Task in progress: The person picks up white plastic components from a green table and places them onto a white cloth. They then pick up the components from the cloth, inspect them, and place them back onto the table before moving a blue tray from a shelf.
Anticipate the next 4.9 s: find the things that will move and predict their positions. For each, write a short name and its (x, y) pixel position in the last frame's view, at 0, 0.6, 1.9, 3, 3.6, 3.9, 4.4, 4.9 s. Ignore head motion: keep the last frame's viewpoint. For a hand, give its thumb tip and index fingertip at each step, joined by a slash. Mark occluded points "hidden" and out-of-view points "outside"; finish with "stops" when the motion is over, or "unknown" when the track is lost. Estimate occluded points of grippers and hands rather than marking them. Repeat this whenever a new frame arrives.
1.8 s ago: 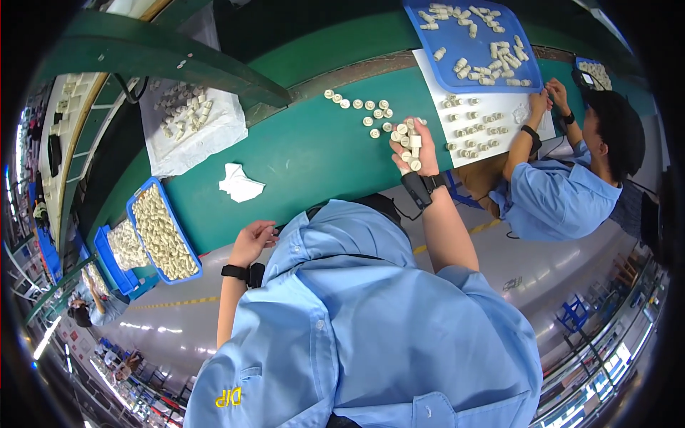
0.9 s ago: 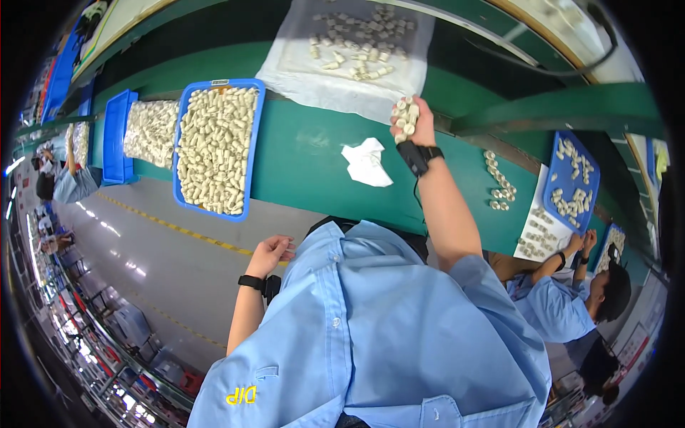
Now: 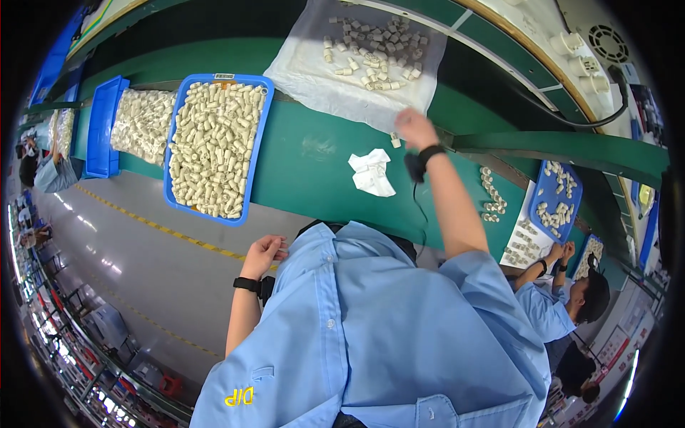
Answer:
bunch of white plastic components: (493, 209) (493, 209) (493, 203) (477, 196) (474, 196) (470, 197) (467, 209) (449, 169)
left hand: (278, 238)/(284, 238) (279, 238)/(284, 238) (343, 237)/(342, 238) (345, 236)/(345, 238) (342, 235)/(342, 238) (342, 235)/(342, 238) (331, 233)/(332, 235) (300, 233)/(304, 236)
right hand: (402, 117)/(403, 112) (407, 97)/(412, 92) (483, 203)/(500, 193) (469, 204)/(479, 195) (469, 200)/(480, 195) (467, 201)/(474, 196) (472, 199)/(467, 197) (460, 154)/(450, 152)

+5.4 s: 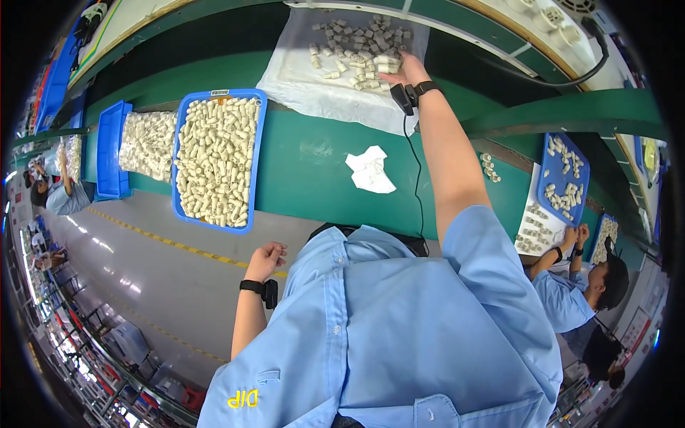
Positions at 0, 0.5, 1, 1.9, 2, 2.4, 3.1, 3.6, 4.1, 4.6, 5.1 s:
bunch of four white plastic components: (489, 168) (489, 168) (484, 161) (447, 165) (428, 149) (407, 77) hidden hidden hidden hidden hidden
left hand: (279, 245)/(285, 248) (294, 232)/(299, 235) (322, 238)/(323, 241) (318, 242)/(320, 245) (309, 243)/(313, 247) (288, 246)/(293, 248) (327, 195)/(330, 200) (398, 223)/(392, 228) (418, 228)/(411, 231) (427, 230)/(421, 230) (445, 246)/(441, 236)
right hand: (400, 50)/(388, 52) (392, 137)/(388, 136) (480, 163)/(490, 157) (455, 139)/(443, 149) (432, 126)/(421, 137) (415, 66)/(400, 72) (442, 222)/(437, 224) (474, 234)/(472, 231) (502, 260)/(511, 254) (510, 249)/(530, 247) (514, 230)/(531, 233)

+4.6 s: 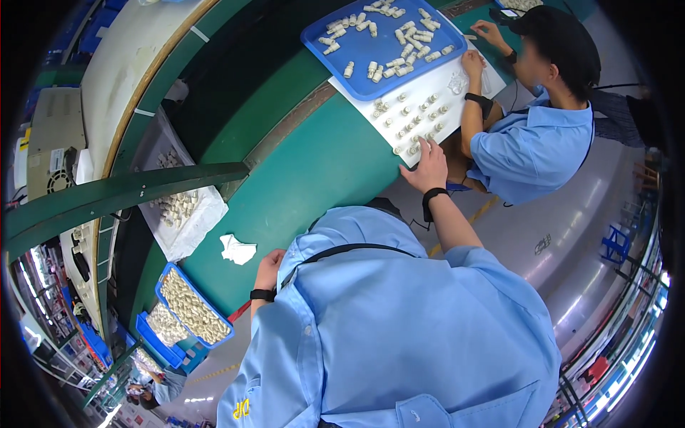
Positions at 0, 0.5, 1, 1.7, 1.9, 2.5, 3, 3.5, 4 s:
bunch of white plastic components: (409, 140) (402, 137) (402, 135) (349, 167) (292, 220) (256, 247) (251, 236) (264, 226) (237, 268)
left hand: (286, 254)/(289, 254) (292, 261)/(290, 253) (292, 260)/(288, 253) (274, 240)/(278, 239) (256, 221)/(273, 211) (241, 227)/(253, 212) (235, 221)/(253, 201) (241, 210)/(259, 196) (234, 259)/(246, 253)
right hand: (406, 166)/(421, 139) (392, 144)/(413, 123) (395, 137)/(408, 126) (338, 174)/(343, 155) (293, 226)/(284, 204) (266, 253)/(239, 240) (266, 242)/(233, 216) (253, 222)/(229, 208) (348, 159)/(340, 159)

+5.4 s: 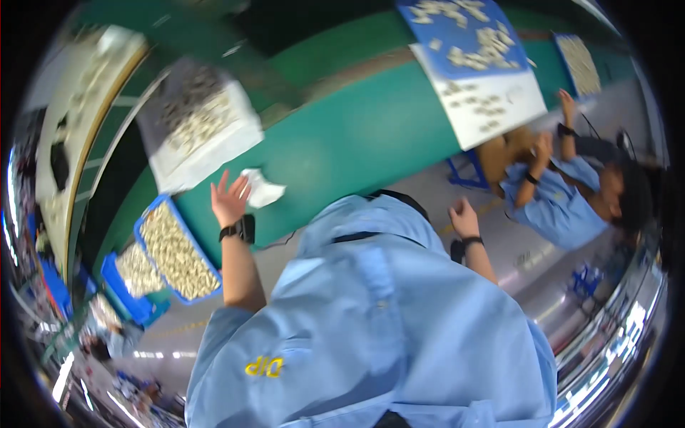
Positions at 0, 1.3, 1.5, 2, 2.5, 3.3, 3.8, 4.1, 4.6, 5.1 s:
bunch of white plastic components: (489, 111) (491, 109) (488, 110) (488, 112) (467, 126) (275, 195) (236, 215) (239, 215) (196, 208) (193, 159)
left hand: (210, 183)/(227, 170) (287, 233)/(291, 234) (291, 231)/(295, 232) (297, 228)/(300, 228) (324, 179)/(329, 177) (255, 179)/(278, 150) (225, 196)/(234, 182) (226, 194)/(234, 187) (180, 203)/(182, 184) (179, 154)/(187, 145)
right hand: (450, 207)/(456, 205) (486, 110)/(494, 108) (483, 110)/(490, 108) (482, 111)/(489, 108) (462, 114)/(455, 113) (275, 203)/(268, 182) (236, 229)/(218, 207) (240, 229)/(220, 207) (391, 172)/(392, 156) (430, 232)/(433, 227)

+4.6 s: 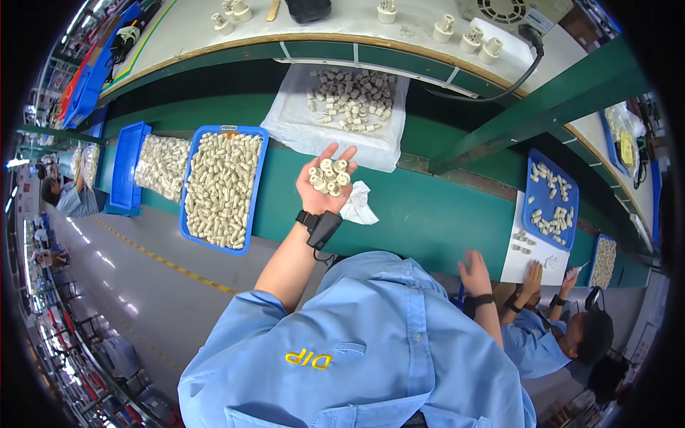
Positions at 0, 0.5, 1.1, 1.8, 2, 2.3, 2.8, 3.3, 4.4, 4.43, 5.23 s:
bunch of white plastic components: (330, 177) (325, 132) (323, 101) hidden hidden hidden hidden hidden hidden hidden hidden
single white plastic component: hidden hidden hidden (381, 182) (381, 182) (381, 182) (365, 173) hidden hidden hidden hidden
left hand: (318, 158)/(336, 146) (318, 117)/(330, 117) (316, 89)/(322, 86) (334, 76)/(335, 72) (342, 107)/(337, 104) (338, 117)/(328, 112) (337, 171)/(334, 163) (328, 85)/(323, 85) (348, 247)/(342, 252) (347, 251)/(341, 255) (338, 268)/(335, 271)
right hand: (460, 265)/(466, 255) (438, 325)/(441, 323) (423, 337)/(424, 335) (424, 331)/(424, 330) (422, 339)/(421, 338) (420, 344)/(420, 344) (427, 338)/(426, 337) (426, 337)/(425, 337) (513, 244)/(536, 244) (513, 242)/(536, 242) (511, 235)/(516, 236)

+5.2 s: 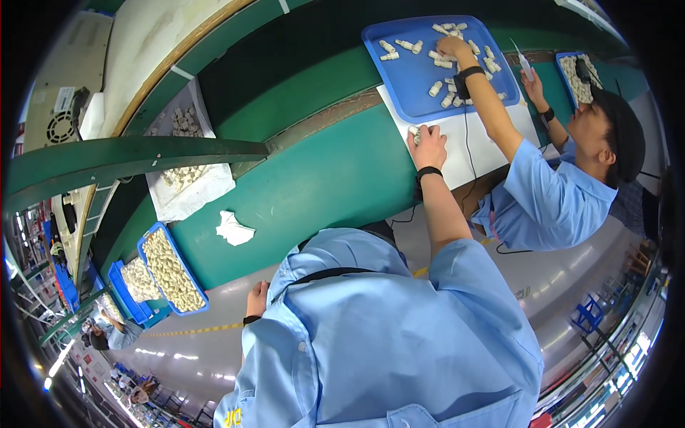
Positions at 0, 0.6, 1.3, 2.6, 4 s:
bunch of white plastic components: (418, 134) (435, 137) (425, 139) (415, 149) (210, 126)
left hand: (261, 282)/(267, 283) (272, 298)/(273, 298) (274, 287)/(277, 290) (284, 299)/(289, 300) (278, 329)/(285, 329)
right hand: (412, 135)/(422, 132) (425, 130)/(434, 131) (418, 138)/(428, 139) (408, 141)/(409, 144) (203, 137)/(211, 124)

